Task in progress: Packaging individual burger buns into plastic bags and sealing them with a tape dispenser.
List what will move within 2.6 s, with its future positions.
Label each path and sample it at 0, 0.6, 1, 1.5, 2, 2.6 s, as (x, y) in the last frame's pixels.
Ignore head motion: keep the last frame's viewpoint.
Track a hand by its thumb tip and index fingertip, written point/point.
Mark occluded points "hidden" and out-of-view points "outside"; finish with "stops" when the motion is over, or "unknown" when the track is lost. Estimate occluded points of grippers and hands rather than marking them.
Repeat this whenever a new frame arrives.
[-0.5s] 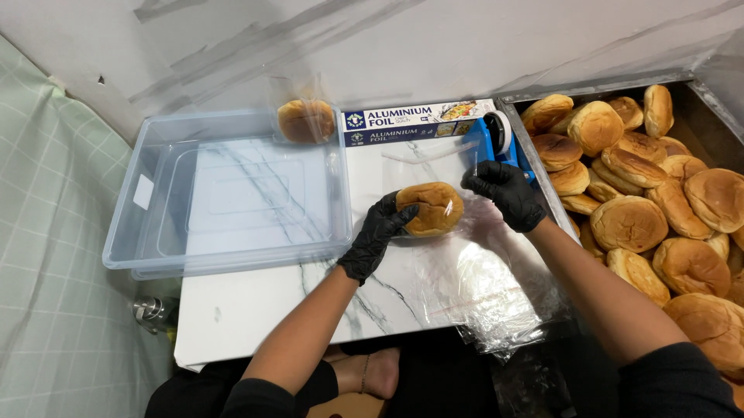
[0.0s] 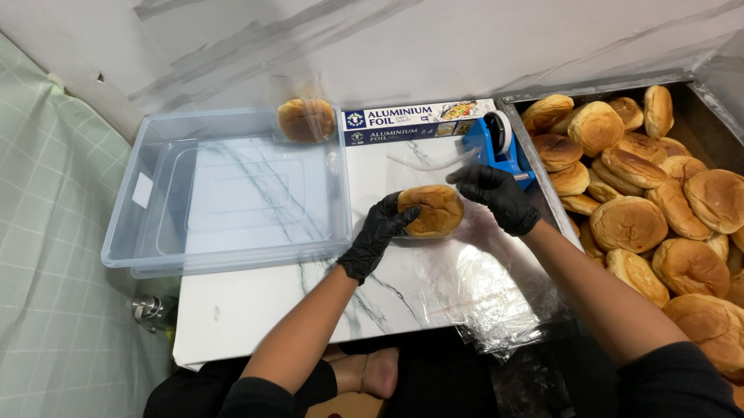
burger bun in clear plastic bag: (430, 210) (430, 210) (433, 213) (428, 205) (434, 215) (453, 189)
left hand: (422, 212)/(413, 194) (425, 213)/(417, 196) (422, 213)/(415, 195) (414, 204)/(408, 189) (393, 185)/(400, 174) (398, 195)/(407, 208)
right hand: (458, 183)/(454, 173) (468, 174)/(465, 161) (470, 173)/(468, 169) (439, 209)/(440, 177) (437, 223)/(441, 194) (464, 193)/(465, 182)

